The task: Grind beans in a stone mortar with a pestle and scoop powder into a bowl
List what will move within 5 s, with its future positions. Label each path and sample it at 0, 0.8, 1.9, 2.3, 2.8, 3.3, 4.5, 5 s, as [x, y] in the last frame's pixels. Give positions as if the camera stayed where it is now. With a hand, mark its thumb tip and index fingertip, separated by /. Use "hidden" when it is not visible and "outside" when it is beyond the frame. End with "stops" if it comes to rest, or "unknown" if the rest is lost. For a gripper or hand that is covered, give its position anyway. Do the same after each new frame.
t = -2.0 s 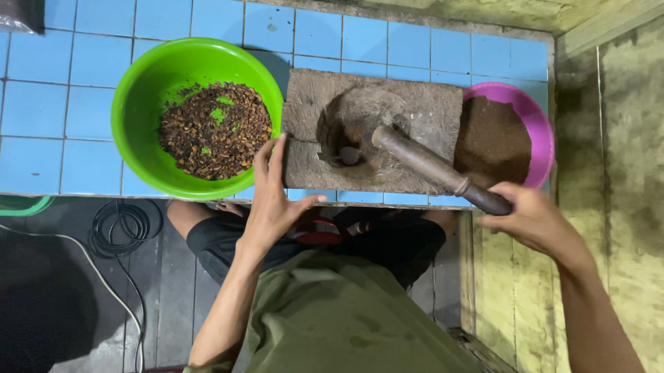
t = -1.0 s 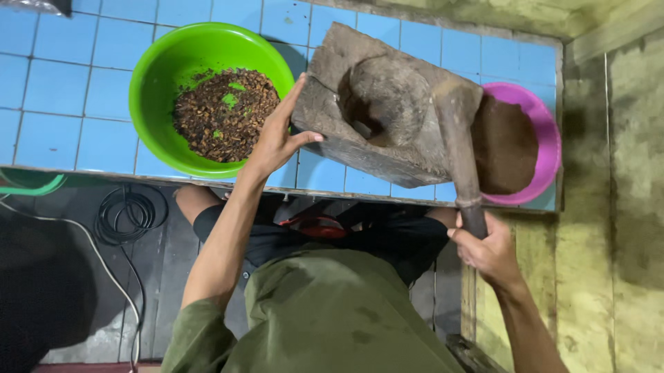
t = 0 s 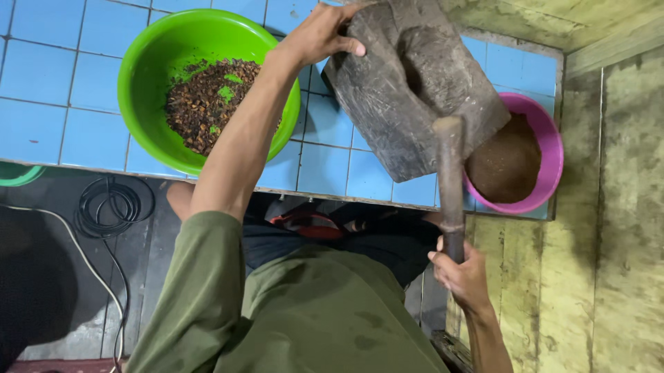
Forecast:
block-shaped stone mortar: [417, 85] [411, 88] [409, 96] [409, 96] [409, 96] [409, 96] [403, 96] [412, 100]
long dark pestle: [450, 192] [406, 200] [319, 125] [314, 124] [306, 120] [307, 119] [305, 131] [305, 131]
left hand: [369, 53]/[378, 9] [341, 68]/[347, 24] [252, 152]/[264, 135] [265, 157]/[265, 136] [273, 158]/[271, 137] [280, 159]/[276, 134] [394, 169]/[367, 113] [401, 144]/[374, 84]
right hand: [430, 257]/[437, 253] [400, 261]/[410, 262] [319, 169]/[322, 179] [315, 164]/[320, 173] [303, 163]/[323, 158] [302, 160]/[323, 161] [474, 96]/[482, 100] [474, 143]/[466, 156]

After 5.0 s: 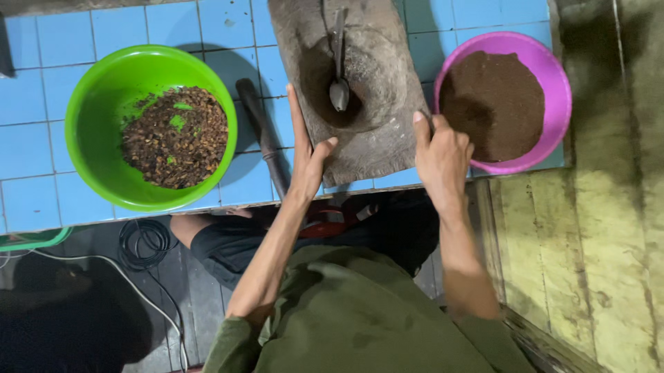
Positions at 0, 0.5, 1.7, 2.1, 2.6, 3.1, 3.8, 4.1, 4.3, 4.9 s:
block-shaped stone mortar: [351, 81] [377, 87] [401, 88] [401, 88] [396, 87] [400, 89] [400, 88] [401, 87] [401, 88] [413, 84]
metal spoon: [339, 64] [339, 64] [391, 64] [403, 78] hidden hidden [408, 128] [402, 132] [415, 118] [529, 102]
left hand: [336, 137]/[289, 81] [357, 142]/[368, 93] [398, 137]/[402, 125] [403, 135]/[407, 126] [392, 134]/[396, 124] [403, 141]/[408, 126] [403, 139]/[410, 126] [406, 136]/[413, 124] [401, 145]/[418, 101] [433, 127]/[404, 72]
right hand: [422, 112]/[426, 126] [432, 139]/[429, 146] [430, 56]/[425, 54] [448, 67]/[434, 68] [425, 74]/[418, 68] [431, 100]/[427, 89] [444, 127]/[434, 121] [439, 131]/[433, 129] [466, 129]/[459, 123] [567, 109]/[561, 105]

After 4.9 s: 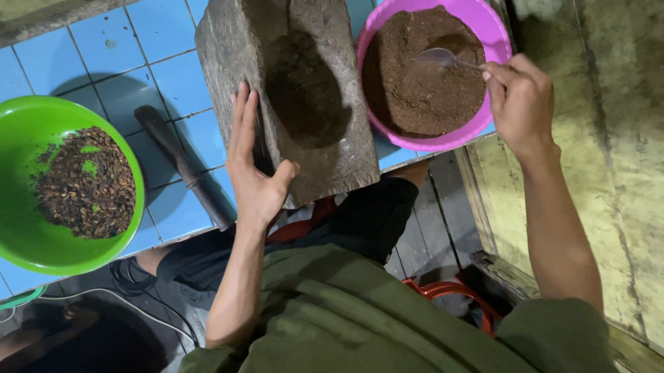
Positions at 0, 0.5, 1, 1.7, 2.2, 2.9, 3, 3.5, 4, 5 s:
block-shaped stone mortar: [287, 93] [280, 101] [271, 102] [268, 104] [270, 107] [267, 108] [266, 107] [265, 105] [263, 107] [263, 110]
metal spoon: [456, 63] [339, 67] [347, 122] [400, 62] [405, 57] [336, 90] [338, 104] [321, 122] [470, 54] [324, 125]
left hand: [298, 155]/[256, 92] [293, 160]/[254, 95] [290, 168]/[252, 94] [287, 164]/[251, 96] [286, 168]/[252, 97] [283, 170]/[251, 98] stops
right hand: [489, 71]/[484, 66] [370, 76]/[364, 70] [354, 122]/[345, 119] [448, 75]/[439, 65] [442, 73]/[431, 67] [359, 96]/[348, 89] [357, 111]/[339, 107] [360, 124]/[349, 123] [499, 73]/[494, 62] [349, 127]/[340, 122]

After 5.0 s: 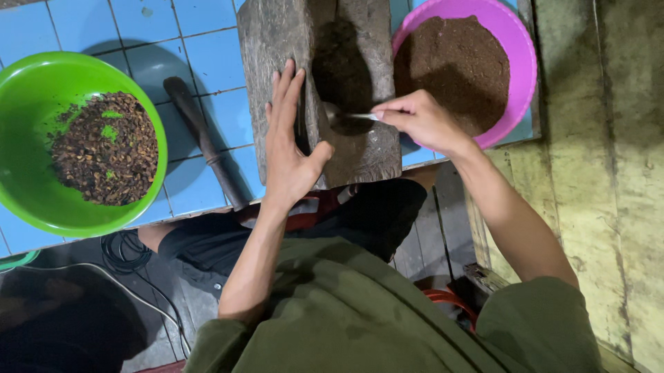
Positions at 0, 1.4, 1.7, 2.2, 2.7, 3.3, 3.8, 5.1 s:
metal spoon: [355, 115] [375, 78] [360, 81] [353, 118] [485, 61] [367, 80] [359, 117] [352, 64]
right hand: [380, 119]/[371, 114] [383, 88]/[380, 89] [389, 94]/[380, 89] [378, 125]/[369, 118] [528, 87]/[523, 73] [388, 88]/[386, 83] [377, 121]/[370, 114] [376, 72]/[374, 64]

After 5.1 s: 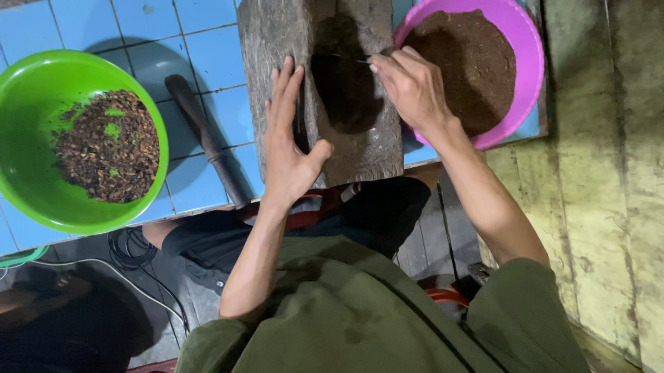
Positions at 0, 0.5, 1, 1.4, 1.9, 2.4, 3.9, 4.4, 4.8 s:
block-shaped stone mortar: [321, 85] [319, 79] [312, 84] [312, 83] [315, 84] [322, 80] [323, 70] stops
metal spoon: [351, 59] [365, 61] hidden hidden hidden [376, 91] [367, 94] [369, 98] [361, 110]
left hand: [330, 144]/[302, 70] [328, 141]/[300, 68] [324, 144]/[300, 68] [327, 141]/[299, 68] [327, 144]/[298, 68] [333, 140]/[303, 68] [333, 137]/[302, 66] stops
right hand: [375, 67]/[372, 58] [378, 70]/[370, 62] [352, 110]/[362, 126] [335, 109]/[332, 105] [345, 88]/[343, 74] [362, 92]/[360, 81] [372, 109]/[368, 104] [372, 104]/[367, 98] [373, 110]/[367, 101]

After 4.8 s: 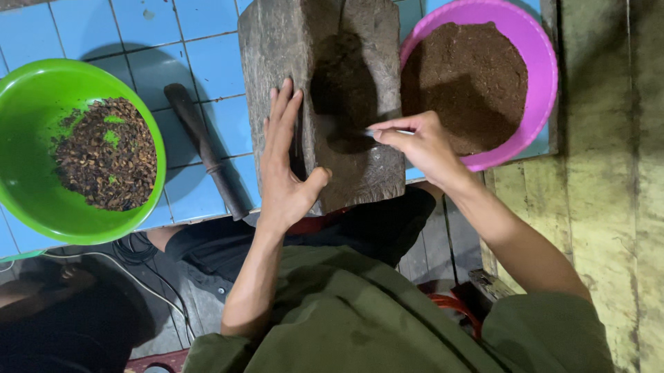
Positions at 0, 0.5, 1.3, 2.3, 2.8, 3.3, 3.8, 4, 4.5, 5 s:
block-shaped stone mortar: [322, 100] [324, 101] [323, 102] [322, 109] [321, 107] [317, 108] [315, 114] [319, 114] [313, 112] [312, 117]
metal spoon: [363, 133] [512, 70] [368, 107] [359, 74] [363, 132] [456, 93] [470, 78] [366, 83] [364, 137] [367, 77]
left hand: [332, 165]/[300, 93] [329, 169]/[302, 94] [326, 174]/[301, 93] [329, 177]/[300, 96] [330, 174]/[301, 95] [326, 177]/[298, 100] stops
right hand: [375, 134]/[369, 123] [555, 107]/[556, 85] [374, 115]/[367, 109] [384, 96]/[378, 73] [370, 137]/[357, 132] [515, 121]/[499, 106] [502, 108]/[493, 98] [391, 100]/[386, 86] [374, 144]/[365, 138] [375, 91]/[365, 75]

